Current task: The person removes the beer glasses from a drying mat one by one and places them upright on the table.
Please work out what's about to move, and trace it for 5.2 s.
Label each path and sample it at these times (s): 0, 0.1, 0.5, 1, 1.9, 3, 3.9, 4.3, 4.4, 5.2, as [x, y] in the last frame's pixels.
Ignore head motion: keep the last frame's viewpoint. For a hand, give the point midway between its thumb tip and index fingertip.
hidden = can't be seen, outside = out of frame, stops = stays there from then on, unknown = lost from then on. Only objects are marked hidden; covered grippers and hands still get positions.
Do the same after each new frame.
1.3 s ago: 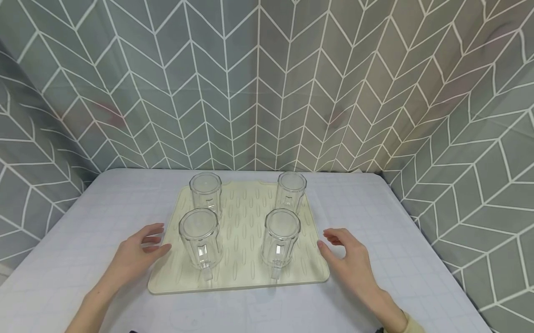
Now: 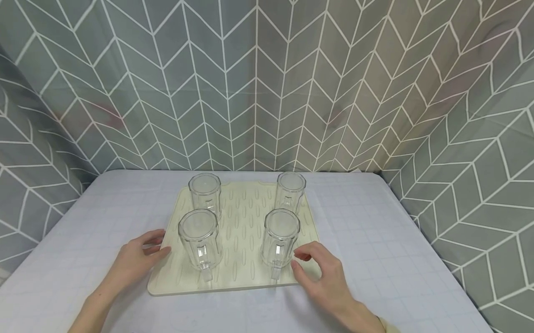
left hand: [161, 242] [161, 242] [162, 242] [162, 243] [162, 243] [161, 244] [162, 243] [161, 244] [162, 244] [155, 231]
right hand: [293, 262] [290, 263] [277, 270] [275, 267] [286, 267] [288, 266] [290, 262] stops

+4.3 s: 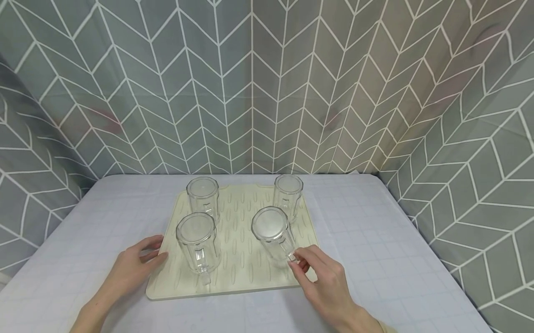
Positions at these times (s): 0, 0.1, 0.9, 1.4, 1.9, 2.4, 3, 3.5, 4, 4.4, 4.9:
left hand: [160, 248] [160, 248] [154, 235] [170, 215] [239, 230] [257, 236] [261, 235] [261, 236] [260, 238] [258, 240] [254, 237]
right hand: [289, 263] [289, 263] [290, 265] [291, 262] [291, 261] [291, 263] [289, 269] [286, 271] [287, 273] [286, 274] [289, 270]

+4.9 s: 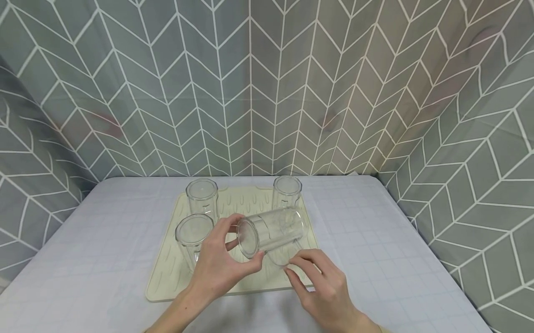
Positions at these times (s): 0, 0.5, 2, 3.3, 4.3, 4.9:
clear beer glass with handle: [270, 230] [268, 227] [268, 221] [273, 220] [276, 222] [276, 224]
left hand: [252, 238] [251, 236] [250, 234] [258, 241] [261, 244] [261, 246]
right hand: [287, 269] [291, 264] [294, 257] [302, 249] stops

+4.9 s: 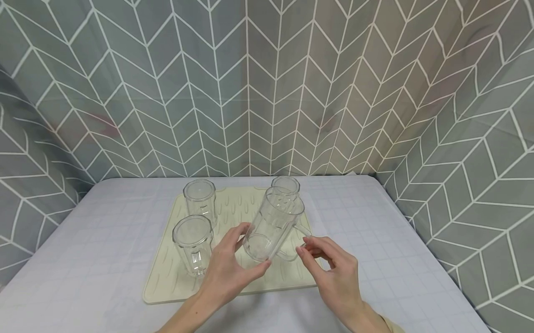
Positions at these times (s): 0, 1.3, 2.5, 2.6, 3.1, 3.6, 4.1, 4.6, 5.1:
clear beer glass with handle: [274, 225] [276, 224] [284, 218] [284, 217] [289, 213] [293, 211] [298, 208] [307, 205] [313, 203]
left hand: [259, 247] [259, 245] [175, 195] [166, 192] [151, 199] [150, 213] [152, 218] [159, 218] [160, 219]
right hand: [299, 250] [300, 252] [307, 244] [308, 243] [313, 238] [316, 235] [323, 231] [330, 226] [336, 221]

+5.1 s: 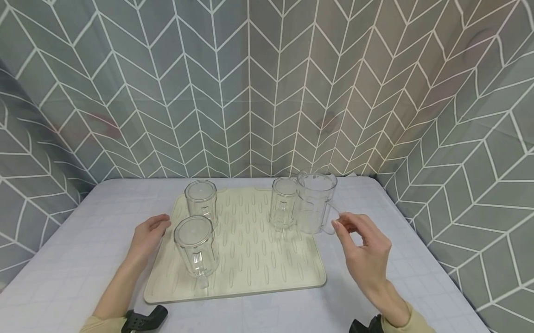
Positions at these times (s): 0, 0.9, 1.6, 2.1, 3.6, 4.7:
clear beer glass with handle: [314, 203] [328, 193] [344, 186] [352, 184] [368, 191] [373, 196]
right hand: [337, 222] [348, 212] [361, 203] [370, 201] [386, 203] [389, 208]

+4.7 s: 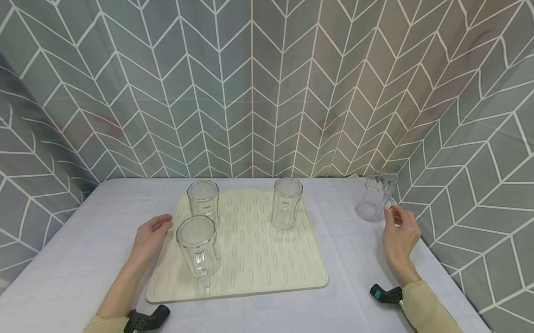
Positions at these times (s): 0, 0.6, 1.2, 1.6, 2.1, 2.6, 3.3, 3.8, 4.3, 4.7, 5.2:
right hand: [392, 209] [394, 212] [395, 211] [397, 211] [398, 211] [402, 210] [403, 210] [396, 209] [378, 209] [365, 209] [348, 212]

